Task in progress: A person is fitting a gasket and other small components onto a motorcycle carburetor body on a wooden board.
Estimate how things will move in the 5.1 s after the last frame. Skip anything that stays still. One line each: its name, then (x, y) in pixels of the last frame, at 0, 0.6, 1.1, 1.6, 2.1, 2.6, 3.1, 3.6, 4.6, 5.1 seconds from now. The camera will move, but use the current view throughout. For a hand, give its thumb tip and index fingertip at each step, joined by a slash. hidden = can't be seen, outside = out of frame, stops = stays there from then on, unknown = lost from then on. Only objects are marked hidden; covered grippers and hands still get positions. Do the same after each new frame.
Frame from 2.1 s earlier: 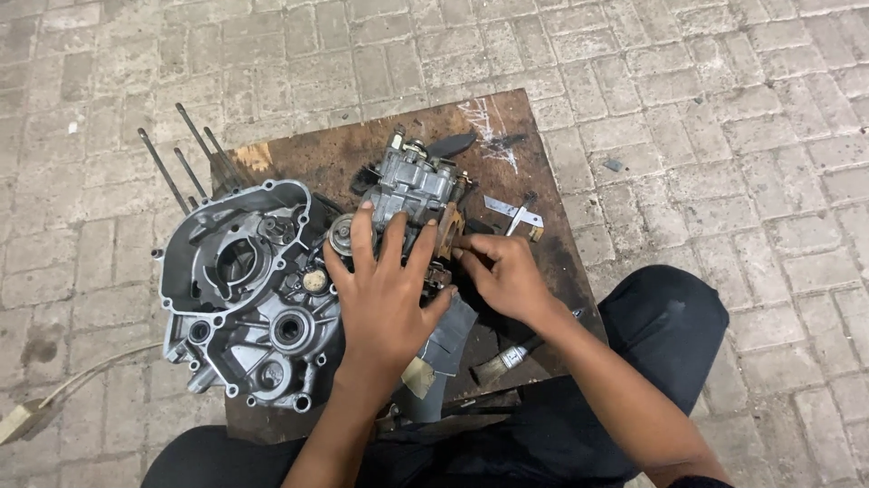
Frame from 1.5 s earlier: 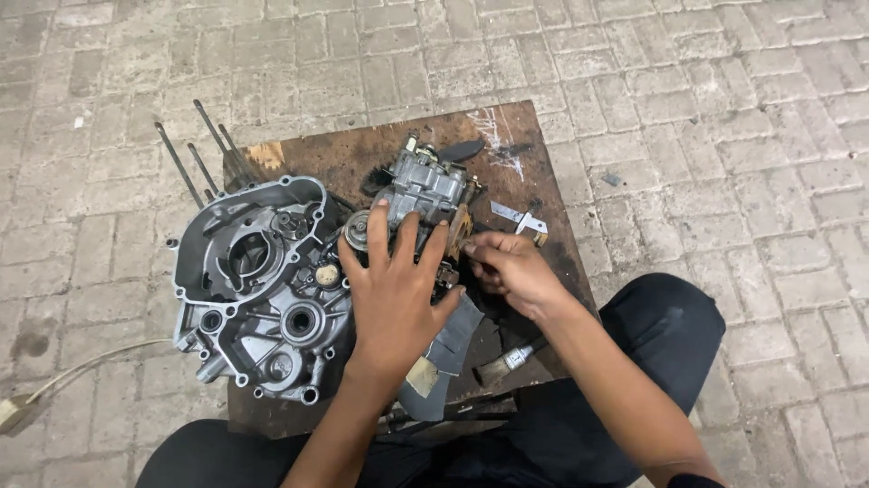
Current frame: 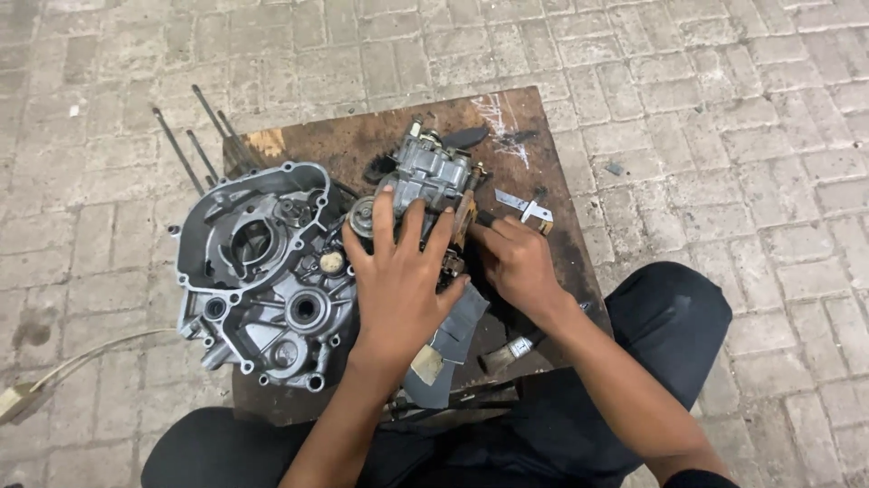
thin metal scraper tool: (486, 218) (517, 232) (510, 221) (520, 210) hidden hidden hidden (528, 203) (538, 208) (549, 187)
left hand: (464, 279)/(447, 214) (466, 278)/(448, 213) (465, 279)/(447, 213) (467, 276)/(451, 213) (468, 265)/(451, 212) (467, 264)/(450, 208) (464, 261)/(450, 209) (468, 262)/(450, 210) (470, 269)/(451, 211) (467, 271)/(450, 211)
right hand: (491, 238)/(471, 230) (523, 213)/(512, 210) (500, 233)/(493, 225) (497, 228)/(500, 230) (475, 229)/(476, 233) (475, 233)/(483, 234) (473, 246)/(473, 245) (539, 202)/(523, 192) (484, 241)/(513, 235) (483, 221)/(477, 226)

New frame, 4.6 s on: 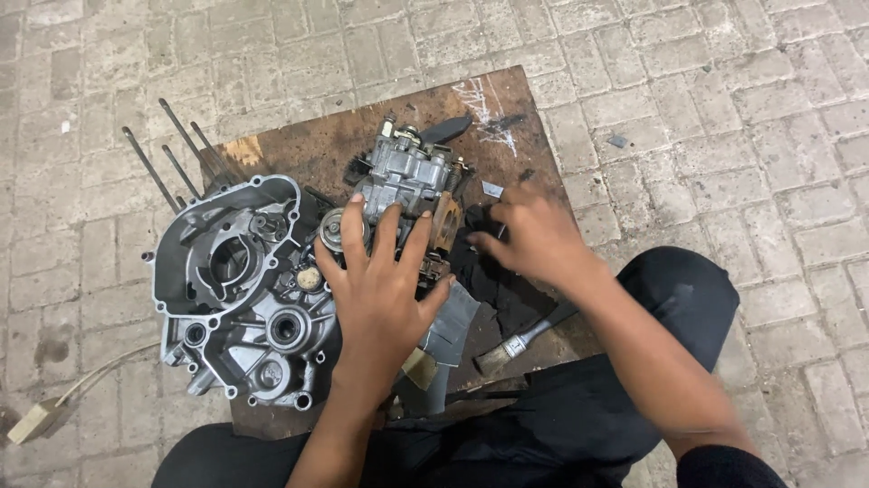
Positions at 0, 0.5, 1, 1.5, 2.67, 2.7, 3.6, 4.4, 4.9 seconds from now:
black rag: (497, 285) (497, 285) (497, 285) (497, 285) (469, 272) (466, 274) (462, 279) (456, 275) (449, 281)
right hand: (468, 242)/(499, 233) (465, 222)/(459, 227) (465, 229)/(463, 234) (483, 223)/(480, 230) (446, 284)/(459, 215) (446, 291)/(460, 219) (432, 281)/(475, 208) (449, 291)/(468, 215) (445, 296)/(461, 219)

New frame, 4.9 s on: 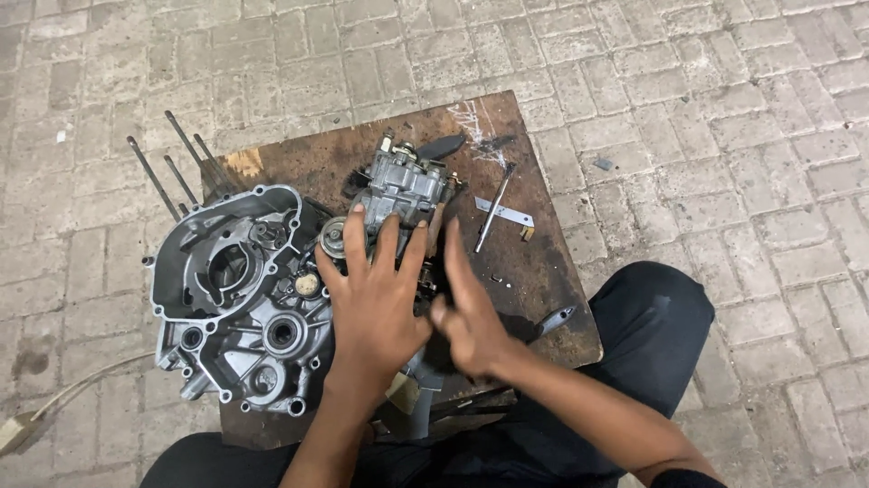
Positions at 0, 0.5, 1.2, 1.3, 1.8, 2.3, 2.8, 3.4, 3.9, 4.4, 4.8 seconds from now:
black rag: (443, 285) (442, 288) (442, 291) (441, 293) (447, 294) (452, 295) (452, 301) (447, 309) (465, 303) (470, 320) (470, 320)
left hand: (448, 292)/(419, 226) (425, 295)/(416, 224) (425, 301)/(418, 224) (425, 303)/(418, 227) (434, 298)/(416, 228) (434, 300)/(418, 229) (421, 305)/(416, 226) (433, 302)/(418, 230) stops
right hand: (439, 299)/(454, 228) (423, 303)/(456, 220) (421, 311)/(450, 218) (419, 331)/(448, 219) (427, 342)/(462, 222) (426, 351)/(448, 227) (414, 345)/(433, 240) (412, 352)/(430, 257) (447, 283)/(452, 252) (460, 269)/(456, 262) (451, 264)/(448, 249)

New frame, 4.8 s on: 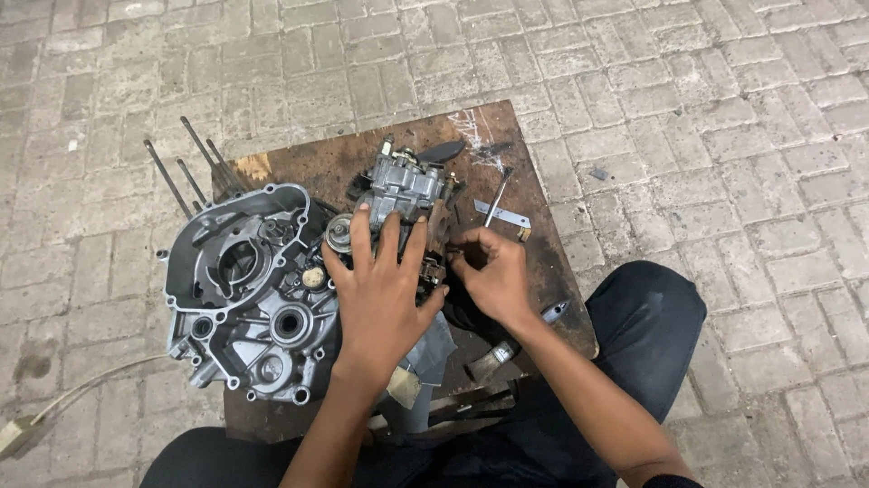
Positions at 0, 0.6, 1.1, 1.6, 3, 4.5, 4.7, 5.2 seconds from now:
right hand: (453, 258)/(450, 243) (448, 248)/(462, 251) (448, 254)/(472, 252) (450, 253)/(472, 253) (441, 243)/(463, 249) (443, 243)/(445, 235) (440, 249)/(452, 236) (432, 244)/(441, 243)

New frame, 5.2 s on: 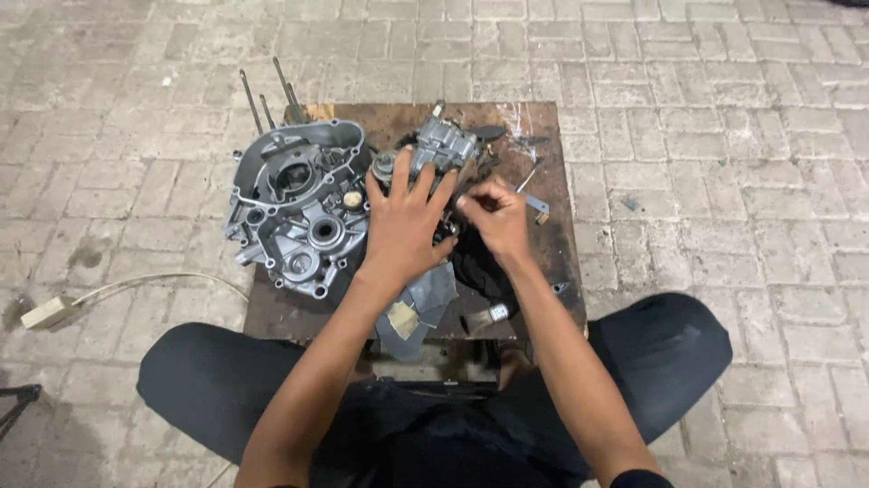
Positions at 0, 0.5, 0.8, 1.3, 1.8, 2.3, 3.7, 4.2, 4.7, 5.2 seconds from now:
grey sandpaper piece: (432, 291) (432, 291) (432, 291) (432, 291) (432, 291) (432, 291) (447, 236) (437, 263) (427, 234) (427, 236)
left hand: (449, 239)/(452, 174) (449, 239)/(453, 177) (451, 239)/(454, 175) (450, 239)/(452, 177) (448, 241)/(459, 169) (443, 244)/(461, 169) (435, 223)/(415, 226) (413, 223)/(408, 228) (411, 229)/(412, 205) (402, 215)/(410, 204)
right hand: (458, 197)/(466, 199) (468, 188)/(470, 207) (460, 189)/(466, 198) (494, 181)/(483, 190) (476, 280)/(487, 280) (510, 193)/(514, 197) (453, 232)/(455, 223) (391, 318)/(405, 300) (417, 231)/(422, 236) (423, 232)/(421, 231)

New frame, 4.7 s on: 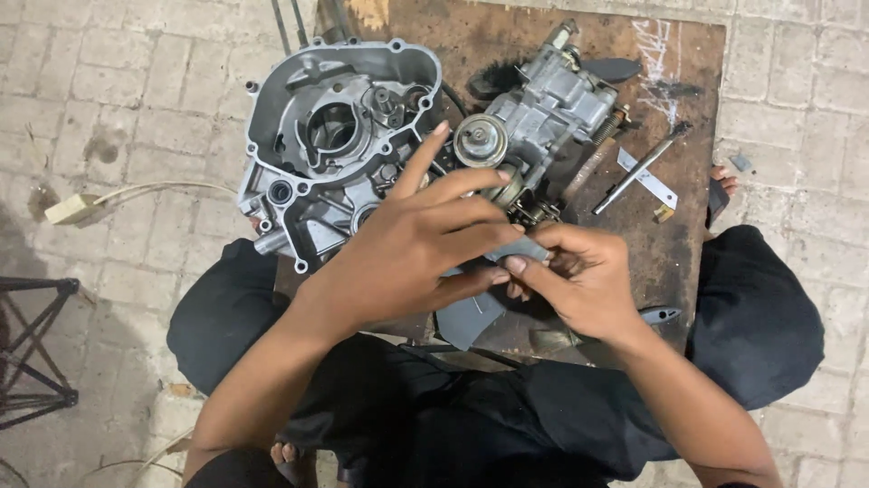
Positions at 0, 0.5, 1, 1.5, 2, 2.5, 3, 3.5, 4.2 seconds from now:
grey sandpaper piece: (517, 252) (516, 255) (514, 259) (516, 272) (522, 262) (537, 258) (515, 255) (535, 264) (556, 271)
left hand: (507, 271)/(518, 242) (494, 243)/(516, 242) (510, 256)/(496, 264) (518, 245)/(498, 266) (540, 265)/(525, 246) (528, 247)/(522, 253) (523, 255)/(536, 232) (534, 262)/(547, 239) (533, 282)/(576, 255)
right hand: (510, 261)/(515, 267) (517, 261)/(511, 254) (526, 264)/(517, 272) (533, 245)/(533, 284) (537, 248)/(533, 276) (551, 236)/(542, 270) (550, 243)/(544, 227) (534, 287)/(549, 245) (545, 274)/(570, 257)

